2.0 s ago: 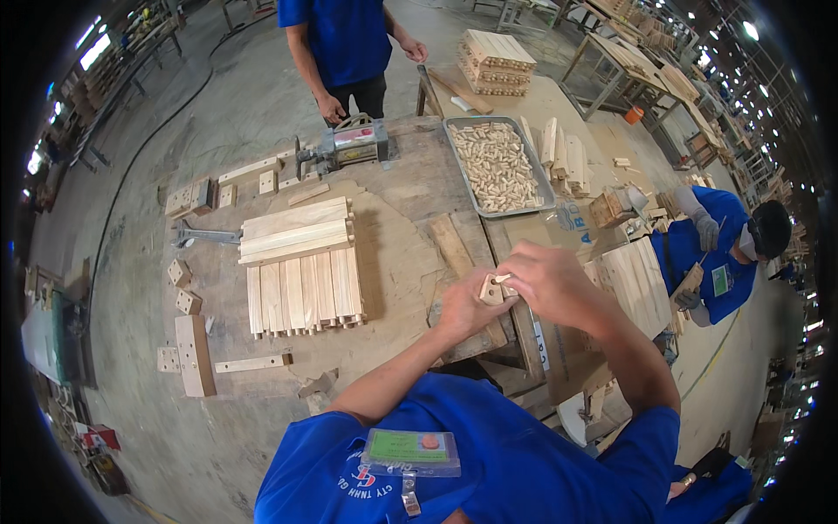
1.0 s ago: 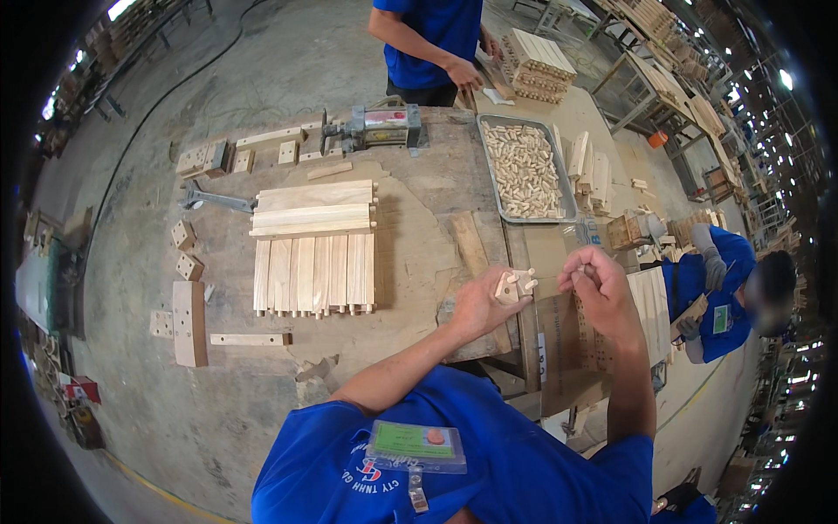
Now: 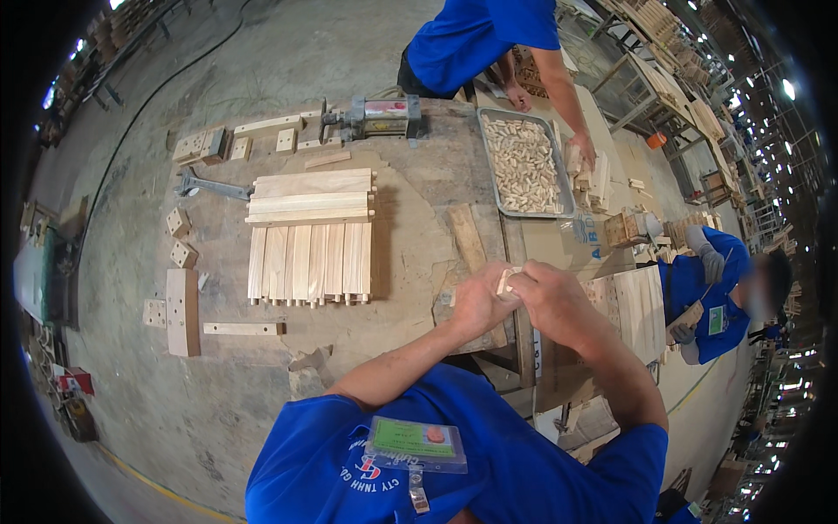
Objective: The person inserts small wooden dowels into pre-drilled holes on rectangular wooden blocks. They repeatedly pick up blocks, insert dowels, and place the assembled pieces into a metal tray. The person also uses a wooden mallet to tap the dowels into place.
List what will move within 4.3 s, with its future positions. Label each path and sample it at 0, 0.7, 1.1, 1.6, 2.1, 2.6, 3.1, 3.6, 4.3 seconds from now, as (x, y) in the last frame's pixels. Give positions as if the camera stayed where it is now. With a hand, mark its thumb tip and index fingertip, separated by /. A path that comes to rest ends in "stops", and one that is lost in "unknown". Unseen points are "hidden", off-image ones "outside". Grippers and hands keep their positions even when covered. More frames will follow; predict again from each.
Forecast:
pair of wooden blocks with dowels: (507, 283) (492, 278) (488, 292) (500, 291) (491, 270) (514, 266) (514, 263) (507, 265) (497, 261)
long wooden mallet stick: (473, 259) (473, 259) (472, 258) (634, 272) (669, 251) (566, 225) (518, 262) (509, 268) (758, 339)
left hand: (523, 292)/(514, 273) (510, 290)/(498, 264) (506, 307)/(496, 279) (514, 299)/(502, 278) (513, 288)/(499, 263) (528, 282)/(515, 256) (534, 281)/(510, 258) (525, 285)/(508, 249) (515, 269)/(505, 244)
right hand: (528, 294)/(517, 287) (541, 272)/(547, 255) (484, 308)/(497, 286) (576, 370)/(601, 341) (593, 360)/(619, 328) (551, 298)/(565, 279) (519, 310)/(523, 285) (511, 318)/(515, 283) (713, 334)/(715, 304)

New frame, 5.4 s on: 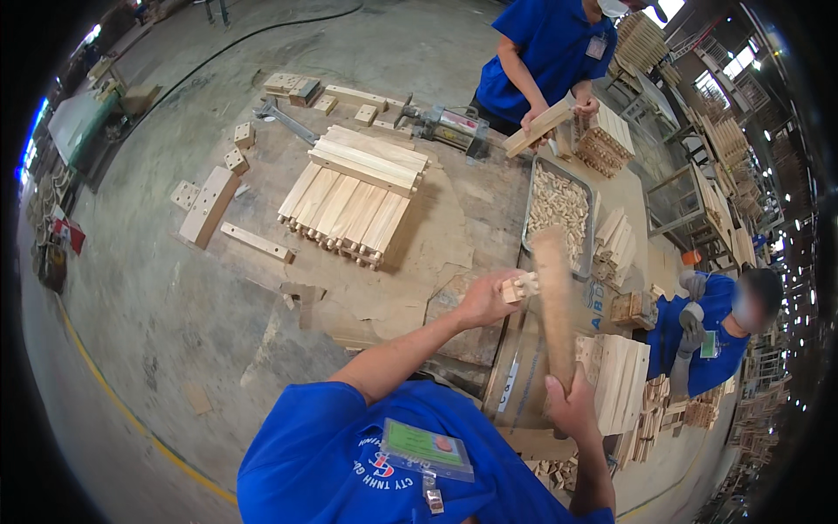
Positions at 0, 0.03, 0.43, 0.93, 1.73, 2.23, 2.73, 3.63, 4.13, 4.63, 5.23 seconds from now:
pair of wooden blocks with dowels: (517, 288) (516, 284) (491, 286) (497, 320) (493, 306) (492, 276) (496, 271) stops
long wooden mallet stick: (558, 321) (559, 316) (594, 310) (555, 272) (534, 245) (572, 218) (603, 213) (535, 278) stops
left hand: (522, 297)/(526, 272) (522, 297)/(526, 271) (493, 257)/(491, 255) (483, 294)/(492, 298) (483, 326)/(491, 286) (505, 291)/(500, 261) (512, 283)/(505, 253) (514, 287)/(513, 257) (508, 290)/(509, 265) stops
right hand: (580, 374)/(587, 362) (560, 374)/(569, 363) (558, 370)/(571, 359) (505, 346)/(549, 315) (492, 322)/(531, 284) (530, 300)/(565, 271) (575, 297)/(590, 271) (576, 320)/(593, 295) (563, 336)/(584, 310) (551, 342)/(574, 317) (546, 341)/(570, 317)

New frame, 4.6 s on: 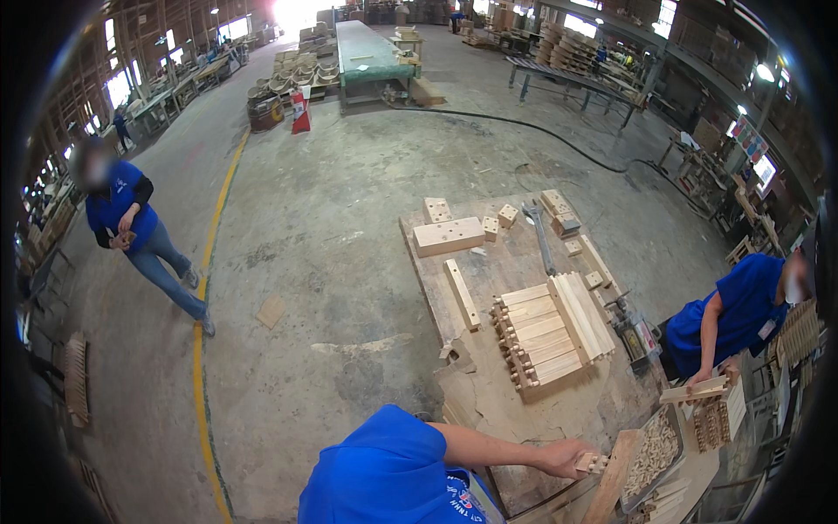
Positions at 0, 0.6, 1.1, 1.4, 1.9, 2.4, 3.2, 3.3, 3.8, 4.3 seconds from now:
pair of wooden blocks with dowels: (591, 464) (589, 460) (588, 462) (591, 463) (587, 467) (585, 463) (578, 464) (584, 465) (584, 463) (566, 419)
long wooden mallet stick: (613, 479) (609, 478) (608, 481) (657, 485) (602, 497) hidden (574, 505) (601, 508) outside (566, 467)
left hand: (584, 477)/(600, 459) (584, 476)/(600, 457) (587, 475)/(602, 457) (584, 479)/(598, 463) (583, 480)/(600, 463) (581, 478)/(591, 463) (576, 478)/(590, 464) (578, 478)/(592, 464) (576, 476)/(593, 459) (577, 421)/(575, 420)

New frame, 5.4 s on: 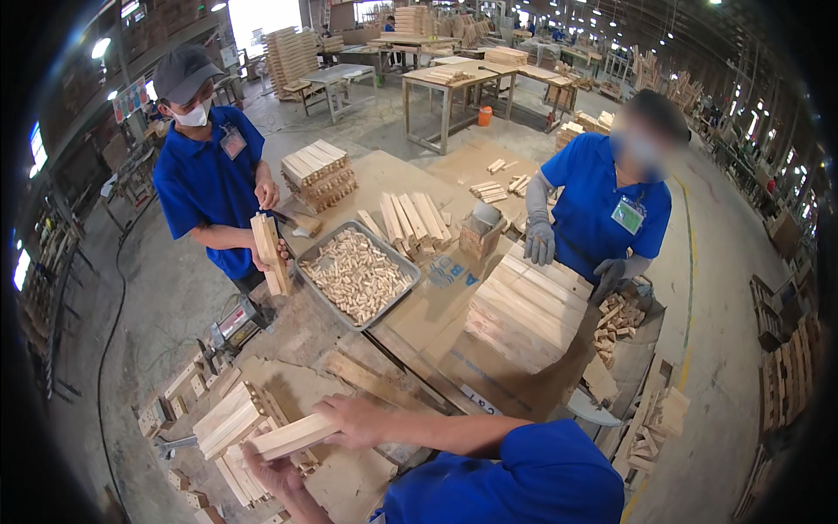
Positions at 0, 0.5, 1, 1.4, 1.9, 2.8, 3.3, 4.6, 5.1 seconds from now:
pair of wooden blocks with dowels: (293, 436) (247, 461) (242, 462) (240, 443) (244, 442) (239, 446) stops
pair of drilled wooden blocks: hidden hidden hidden hidden hidden hidden (412, 217) (273, 389) (282, 371)
left hand: (240, 447)/(246, 434) (211, 479)/(213, 475) (218, 475)/(217, 470) (220, 457)/(214, 454) (211, 449)/(207, 438) (215, 468)/(212, 466) (220, 446)/(218, 444) (261, 409)/(262, 388) (246, 386)/(265, 372)
right hand: (329, 441)/(315, 411) (278, 456)/(258, 429) (286, 451)/(268, 428) (284, 438)/(269, 401) (278, 447)/(281, 394) (407, 233)/(422, 209) (412, 231)/(428, 222) (302, 415)/(291, 391) (329, 380)/(297, 347)

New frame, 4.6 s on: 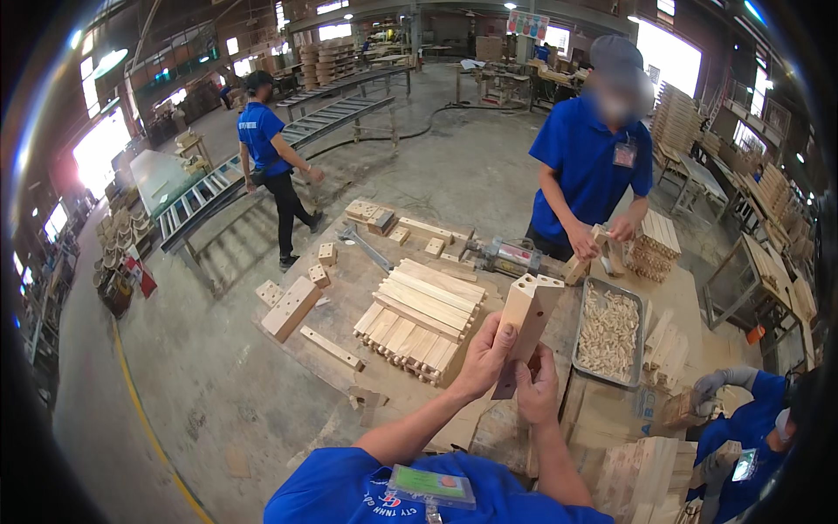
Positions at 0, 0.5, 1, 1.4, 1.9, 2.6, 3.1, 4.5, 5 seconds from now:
pair of drilled wooden blocks: (526, 327) (540, 327) (514, 350) (529, 363) (535, 365) (528, 367) (524, 345) (519, 358) (520, 388)
left hand: (509, 326)/(520, 317) (509, 302)/(525, 312) (512, 324)/(530, 327) (532, 349)/(539, 334) (541, 375)/(534, 339) (522, 367)/(520, 343) (527, 343)/(521, 318) (535, 358)/(527, 338) (531, 401)/(527, 375)
right hand: (515, 362)/(525, 342) (554, 369)/(571, 330) (531, 356)/(508, 347) (548, 354)/(531, 334) (531, 394)/(543, 366) (524, 398)/(540, 371) (524, 378)/(543, 354) (509, 393)/(514, 374) (503, 415)/(506, 393)

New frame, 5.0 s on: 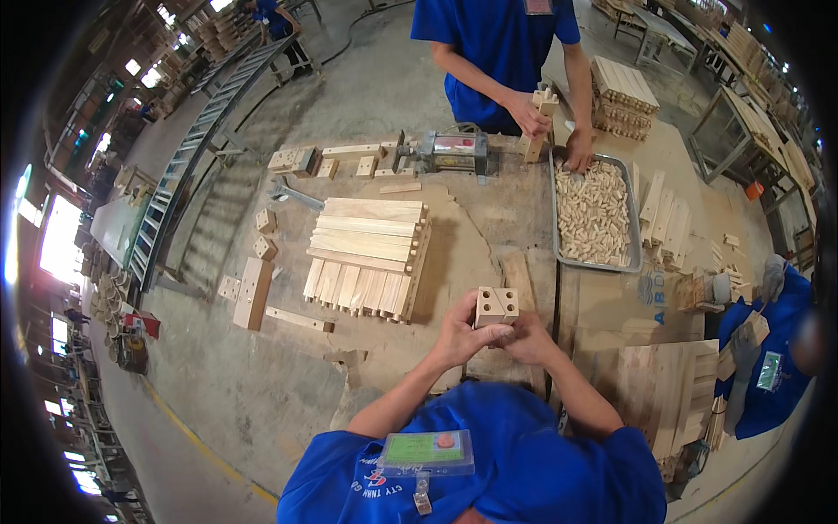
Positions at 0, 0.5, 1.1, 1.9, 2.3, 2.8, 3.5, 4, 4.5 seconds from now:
pair of drilled wooden blocks: (496, 310) (489, 333) hidden hidden (510, 319) (521, 328) (524, 318) (525, 319) (532, 329)
handful of small wooden dowels: hidden hidden hidden hidden (569, 305) (547, 315) (572, 320) (557, 322) (541, 322)
left hand: (508, 330)/(499, 296) (508, 349)/(509, 321) unknown
right hand: (487, 343)/(485, 314) (516, 342)/(504, 318) (560, 234)/(561, 219) (495, 254)/(493, 247) (560, 282)/(562, 283) (532, 317)/(534, 312) (567, 295)/(570, 307) (552, 325)/(550, 318) (540, 329)/(549, 327)

